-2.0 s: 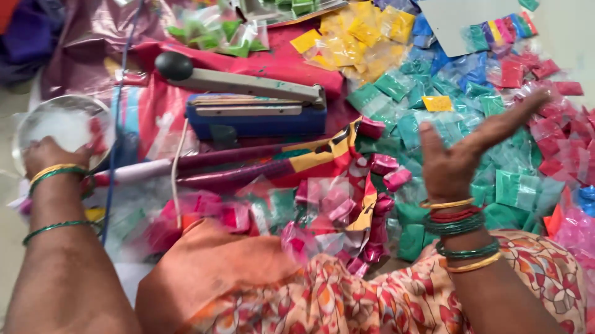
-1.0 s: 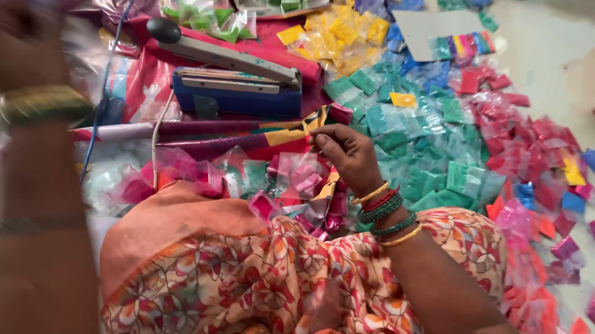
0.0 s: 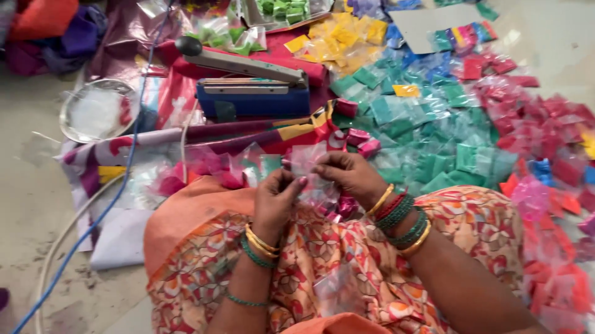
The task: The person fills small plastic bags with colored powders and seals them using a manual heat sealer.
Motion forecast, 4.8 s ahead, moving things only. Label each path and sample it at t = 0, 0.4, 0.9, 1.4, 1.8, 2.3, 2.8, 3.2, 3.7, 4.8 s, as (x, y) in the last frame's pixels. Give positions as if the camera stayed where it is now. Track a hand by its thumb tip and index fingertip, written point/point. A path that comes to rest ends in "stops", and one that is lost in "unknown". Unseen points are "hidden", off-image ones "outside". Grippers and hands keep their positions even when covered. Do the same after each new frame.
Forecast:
small clear plastic bag: (309, 167) (330, 163) (337, 161) (326, 149) (308, 174) (305, 179) (304, 180) (300, 175) (299, 182) (226, 173)
left hand: (302, 180)/(298, 183) (324, 192)/(320, 191) (341, 196)/(330, 197) (318, 170)/(315, 157) (269, 163)/(285, 156) (292, 195)/(296, 188) (296, 189)/(296, 186) (295, 189)/(293, 188) (304, 195)/(299, 182) (244, 181)/(227, 150)
right hand: (319, 168)/(315, 168) (342, 145)/(340, 145) (346, 144)/(355, 153) (345, 141)/(348, 145) (321, 192)/(329, 190) (321, 201)/(334, 194) (313, 194)/(302, 160) (313, 204)/(312, 198) (307, 215)/(299, 205) (295, 199)/(285, 179)

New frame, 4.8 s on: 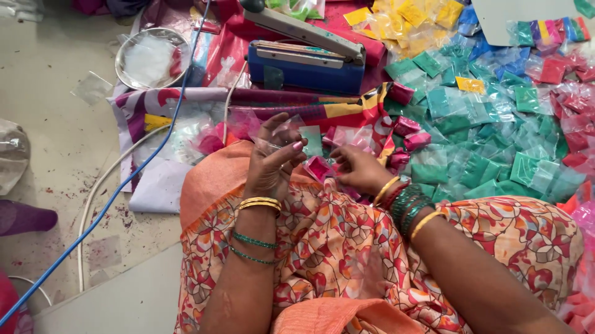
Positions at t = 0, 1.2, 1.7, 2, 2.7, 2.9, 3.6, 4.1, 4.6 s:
small clear plastic bag: (282, 137) (326, 151) (335, 148) (337, 152) (343, 157) (345, 156) (351, 161) (350, 163) (352, 170)
clear pack of pink sachets: hidden (394, 112) (397, 105) (385, 113) (382, 137) (390, 134) (391, 140) (387, 148) (383, 150)
left hand: (300, 147)/(285, 115) (341, 170)/(336, 128) (347, 163)/(343, 130) (359, 170)/(347, 123) (358, 179)/(345, 126) (355, 183)/(350, 132) (349, 178)/(354, 144) (341, 167)/(350, 152) (352, 194)/(350, 148)
right hand: (339, 177)/(331, 155) (401, 127)/(388, 115) (420, 122)/(410, 104) (420, 120)/(404, 105) (402, 140)/(398, 125) (409, 137)/(405, 122) (412, 145)/(405, 126) (408, 154)/(400, 137) (405, 157)/(392, 139)

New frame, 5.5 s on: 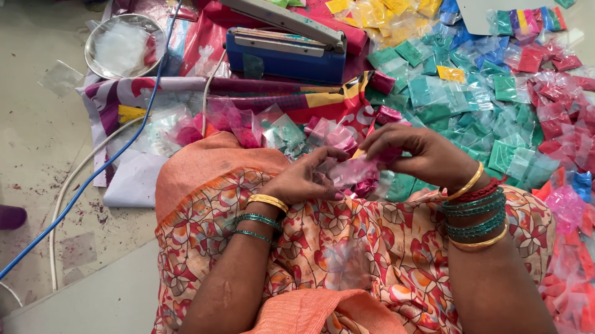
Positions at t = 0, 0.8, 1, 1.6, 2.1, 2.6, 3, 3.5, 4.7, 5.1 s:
small clear plastic bag: (333, 171) (326, 151) (322, 150) (324, 150) (328, 146) (321, 146) (324, 142) (327, 143) (324, 137) (322, 137)
clear pack of pink sachets: (363, 167) (362, 141) (364, 138) (363, 133) (366, 135) (346, 125) (343, 124) (344, 126) (334, 120) (330, 119)
left hand: (339, 196)/(345, 155) (308, 141)/(322, 143) (304, 134)/(321, 140) (304, 132)/(325, 137) (321, 148)/(333, 136) (319, 147)/(330, 129) (317, 148)/(325, 129) (321, 150)/(328, 130) (315, 144)/(332, 123) (316, 146)/(332, 124)
right hand: (385, 167)/(368, 159) (384, 145)/(375, 132) (385, 142)/(377, 129) (381, 143)/(383, 120) (380, 143)/(376, 118) (369, 128)/(362, 91) (371, 124)/(366, 89) (371, 119)/(368, 92) (365, 119)/(358, 85) (356, 121)/(354, 86)

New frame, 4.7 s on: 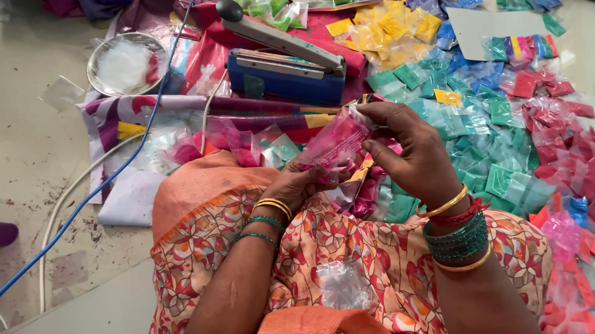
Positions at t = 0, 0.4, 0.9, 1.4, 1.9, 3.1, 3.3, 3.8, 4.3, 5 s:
small clear plastic bag: (325, 158) (324, 158) (331, 159) (323, 159) (328, 160) (317, 158) (302, 156) (293, 147) (335, 150) (340, 151)
clear pack of pink sachets: (337, 142) (333, 142) (341, 141) (332, 145) (338, 149) (356, 129) (366, 121) (145, 309) (118, 320) (118, 320)
left hand: (317, 165)/(334, 145) (317, 168)/(334, 145) (322, 167)/(341, 150) (318, 168)/(333, 150) (332, 182)/(337, 154) (321, 171)/(321, 135) (304, 157)/(304, 132) (300, 138)/(310, 131) (305, 136)/(331, 128) (335, 158)/(337, 157)
right hand: (367, 144)/(361, 112) (358, 146)/(357, 113) (359, 155)/(360, 108) (346, 156)/(344, 110) (350, 153)/(346, 116) (378, 130)/(370, 123) (377, 134)/(363, 134) (208, 296)/(193, 274) (352, 150)/(353, 132) (360, 152)/(354, 149)

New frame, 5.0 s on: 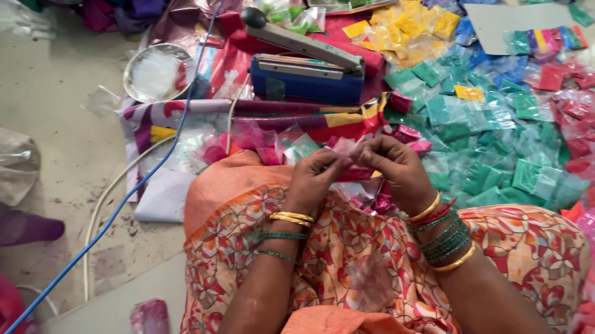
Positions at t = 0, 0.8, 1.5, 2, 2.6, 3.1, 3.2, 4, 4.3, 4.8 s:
small bag of magenta powder: hidden (354, 151) (289, 126) (278, 129) (275, 131) (274, 129) (274, 129) (321, 140) (357, 148) (361, 156)
left hand: (342, 161)/(344, 161) (269, 121)/(267, 109) (264, 154)/(270, 146) (269, 151)/(270, 147) (268, 151)/(269, 146) (268, 151)/(269, 146) (268, 151)/(269, 146) (312, 146)/(298, 131) (352, 138)/(345, 134) (366, 141)/(354, 141)
right hand: (367, 155)/(361, 152) (363, 158)/(359, 151) (294, 127)/(293, 122) (291, 132)/(285, 122) (287, 129)/(281, 119) (287, 127)/(283, 116) (286, 127)/(282, 117) (346, 129)/(324, 135) (381, 137)/(356, 138) (382, 145)/(374, 136)

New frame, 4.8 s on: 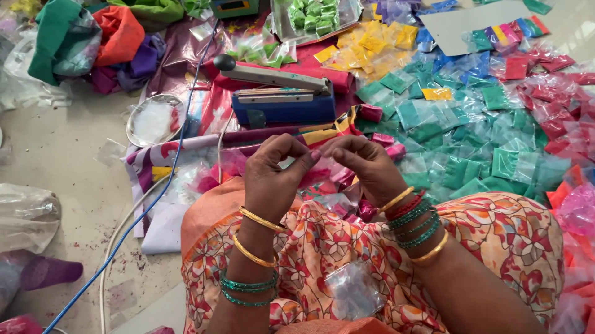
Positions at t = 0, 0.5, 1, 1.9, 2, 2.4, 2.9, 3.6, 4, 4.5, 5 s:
small bag of magenta powder: (318, 168) (322, 172) (322, 173) (316, 176) (315, 174) (312, 173) (304, 159) (282, 118) (288, 116) (292, 114) (293, 113)
blue manual heat sealer: (284, 103) (284, 103) (284, 103) (284, 103) (284, 103) (284, 103) (284, 103) (283, 108) (286, 115) (290, 120) (294, 120)
left hand: (316, 154)/(306, 156) (309, 160)/(304, 160) (302, 162)/(303, 163) (302, 165)/(302, 165) (301, 164)/(300, 164) (296, 166)/(294, 162) (280, 158)/(258, 148) (239, 41)/(219, 24) (260, 51)/(238, 43) (257, 65)/(238, 66) (258, 74)/(232, 66)
right hand: (337, 155)/(331, 149) (334, 163)/(332, 162) (341, 155)/(339, 156) (329, 156)/(326, 158) (328, 160)/(321, 160) (329, 171)/(320, 161) (316, 166)/(311, 161) (285, 123)/(284, 122) (289, 116)/(290, 115) (292, 115)/(294, 114) (288, 124)/(289, 126)

